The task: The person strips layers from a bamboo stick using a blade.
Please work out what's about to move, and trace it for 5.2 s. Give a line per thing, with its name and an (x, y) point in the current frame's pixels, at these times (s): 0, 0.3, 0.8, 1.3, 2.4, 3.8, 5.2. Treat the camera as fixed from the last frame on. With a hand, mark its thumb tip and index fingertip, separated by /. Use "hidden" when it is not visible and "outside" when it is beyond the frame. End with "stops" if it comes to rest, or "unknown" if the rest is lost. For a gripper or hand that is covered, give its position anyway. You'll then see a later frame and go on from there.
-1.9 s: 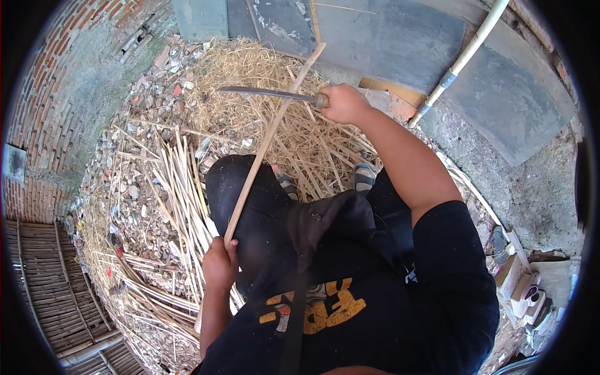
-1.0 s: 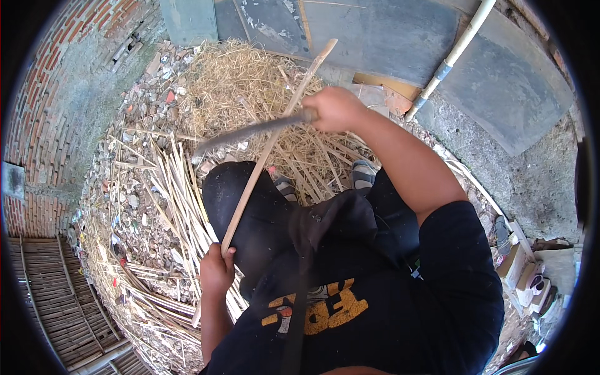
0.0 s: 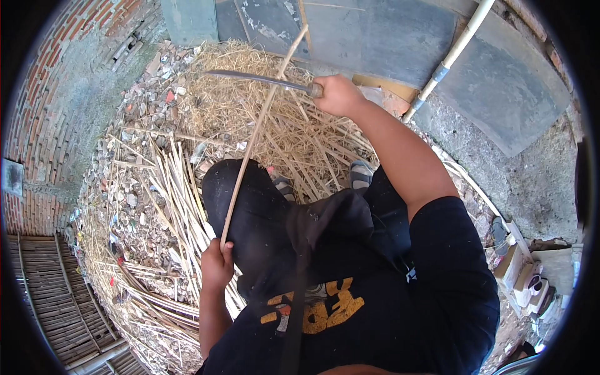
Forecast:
long thin bamboo strip: (255, 133) (256, 139) (259, 138) (256, 135) (256, 148) (256, 151) (252, 143)
machete with wooden handle: (267, 80) (254, 121) (254, 121) (257, 112) (259, 109) (256, 119) (272, 81)
left hand: (229, 243)/(222, 252) (228, 246)/(222, 256) (225, 245)/(219, 253) (225, 247)/(219, 256) (221, 256)/(212, 261) (217, 255)/(209, 263) (217, 256)/(210, 265)
right hand: (314, 103)/(310, 95) (309, 113)/(306, 106) (312, 114)/(303, 106) (317, 104)/(310, 94) (323, 110)/(318, 102) (311, 108)/(308, 104) (330, 89)/(325, 81)

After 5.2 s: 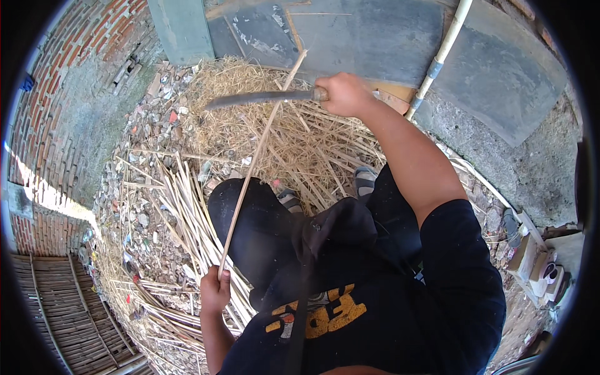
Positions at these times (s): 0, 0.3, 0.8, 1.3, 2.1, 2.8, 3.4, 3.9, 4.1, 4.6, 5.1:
long thin bamboo strip: (256, 157) (247, 156) (236, 149) (231, 146) (245, 148) (261, 150) (263, 153) (247, 151) (249, 153) (256, 156) (255, 148)
machete with wooden handle: (269, 96) (275, 80) (278, 60) (260, 80) (249, 148) (249, 143) (259, 97) (245, 133) (242, 170) (258, 112) (256, 114)
left hand: (228, 269)/(222, 278) (221, 271)/(228, 281) (225, 264)/(229, 269) (229, 260)/(232, 267) (239, 258)/(238, 262) (236, 259)/(241, 264) (242, 258)/(241, 265) (242, 256)/(244, 264) (245, 257)/(243, 267) (241, 256)/(237, 266) (233, 253)/(230, 264)
right hand: (327, 98)/(322, 90) (330, 94)/(325, 85) (328, 89)/(327, 75) (308, 102)/(312, 87) (301, 146)/(298, 134) (307, 139)/(303, 133) (313, 117)/(306, 103) (301, 138)/(294, 135) (298, 153)/(291, 144) (308, 124)/(308, 113) (306, 126)/(306, 110)

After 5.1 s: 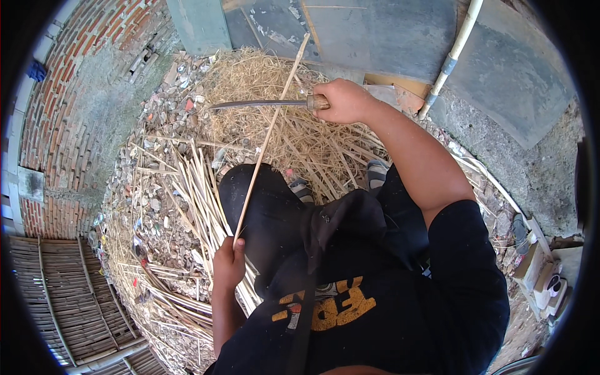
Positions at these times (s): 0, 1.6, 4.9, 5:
machete with wooden handle: (270, 102) (253, 143) (259, 110) (261, 149)
right hand: (319, 115)/(320, 100) (312, 136)/(306, 129) (322, 108)/(315, 100) (319, 126)/(307, 121)

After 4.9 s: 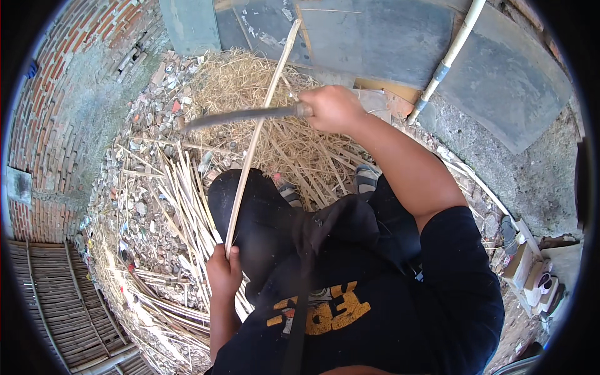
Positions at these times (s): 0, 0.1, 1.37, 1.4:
machete with wooden handle: (250, 113) (252, 154) (257, 110) (254, 123)
right hand: (314, 112)/(307, 104) (311, 131)/(299, 126) (319, 111)/(311, 104) (317, 117)/(308, 110)

